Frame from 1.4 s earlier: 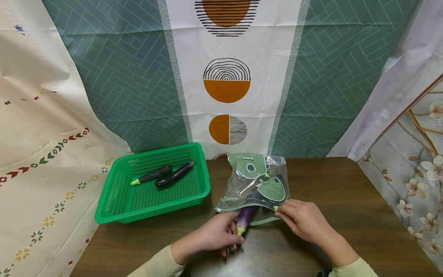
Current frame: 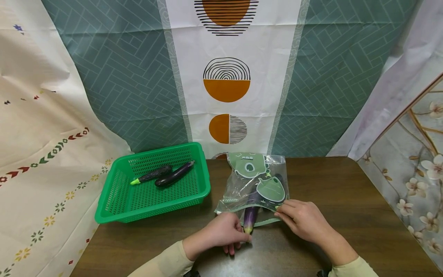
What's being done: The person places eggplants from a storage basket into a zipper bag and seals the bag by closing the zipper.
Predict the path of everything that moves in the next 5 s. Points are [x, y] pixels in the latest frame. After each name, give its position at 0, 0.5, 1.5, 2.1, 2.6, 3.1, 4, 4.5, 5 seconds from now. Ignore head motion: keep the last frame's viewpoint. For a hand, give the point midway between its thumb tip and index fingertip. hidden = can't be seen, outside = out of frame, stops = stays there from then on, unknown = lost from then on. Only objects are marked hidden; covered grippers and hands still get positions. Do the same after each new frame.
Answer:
purple eggplant with pale green stem: [252, 209] [251, 210] [254, 194] stops
left hand: [244, 244] [242, 244] [250, 228] [255, 226] [261, 225] [259, 226] [241, 208] [215, 180] [193, 161]

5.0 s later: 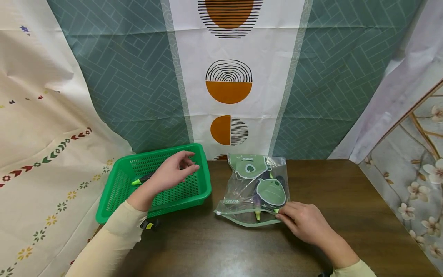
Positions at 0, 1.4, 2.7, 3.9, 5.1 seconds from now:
glossy dark purple eggplant: hidden [178, 175] [177, 177] [177, 181] [181, 185]
left hand: [195, 162] [178, 179] [170, 184] [171, 190] [177, 190]

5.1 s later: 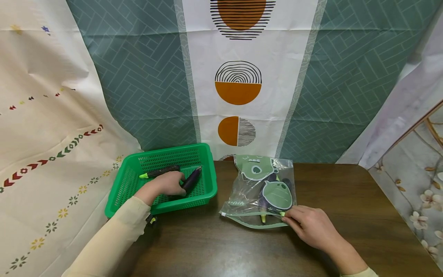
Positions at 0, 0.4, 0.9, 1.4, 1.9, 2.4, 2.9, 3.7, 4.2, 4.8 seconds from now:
glossy dark purple eggplant: [188, 184] [189, 181] [190, 177] [190, 173] [190, 168] [193, 165] [194, 162] [207, 169] [217, 177] [228, 191]
left hand: [183, 189] [184, 186] [186, 183] [186, 177] [187, 172] [190, 169] [190, 166] [203, 175] [211, 183] [222, 197]

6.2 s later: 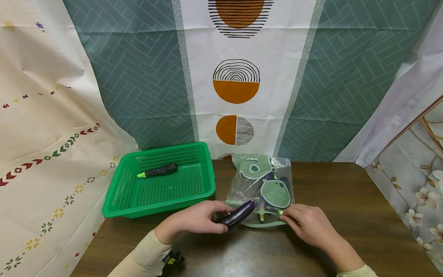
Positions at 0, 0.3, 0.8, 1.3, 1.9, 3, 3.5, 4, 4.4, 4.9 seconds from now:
glossy dark purple eggplant: [235, 217] [236, 221] [238, 227] [238, 228] [235, 228] [234, 226] [236, 227] [239, 228] [242, 226] [245, 223]
left hand: [229, 223] [230, 226] [229, 231] [229, 232] [227, 233] [231, 230] [234, 232] [238, 232] [240, 230] [238, 235]

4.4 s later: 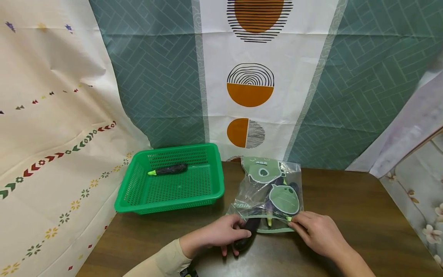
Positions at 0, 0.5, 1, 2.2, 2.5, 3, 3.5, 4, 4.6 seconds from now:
glossy dark purple eggplant: [250, 229] [254, 226] [255, 225] [260, 217] [261, 216] [261, 212] [262, 209] stops
left hand: [248, 233] [246, 237] [246, 240] [247, 243] [249, 243] [249, 242] [250, 239] [252, 237] [254, 235]

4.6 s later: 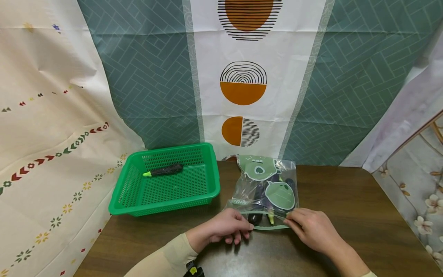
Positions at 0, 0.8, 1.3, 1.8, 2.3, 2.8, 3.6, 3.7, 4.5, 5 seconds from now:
left hand: [250, 233] [255, 230] [255, 229] [254, 231] [247, 219] [232, 198] [197, 166] [194, 164] [181, 155] [173, 160]

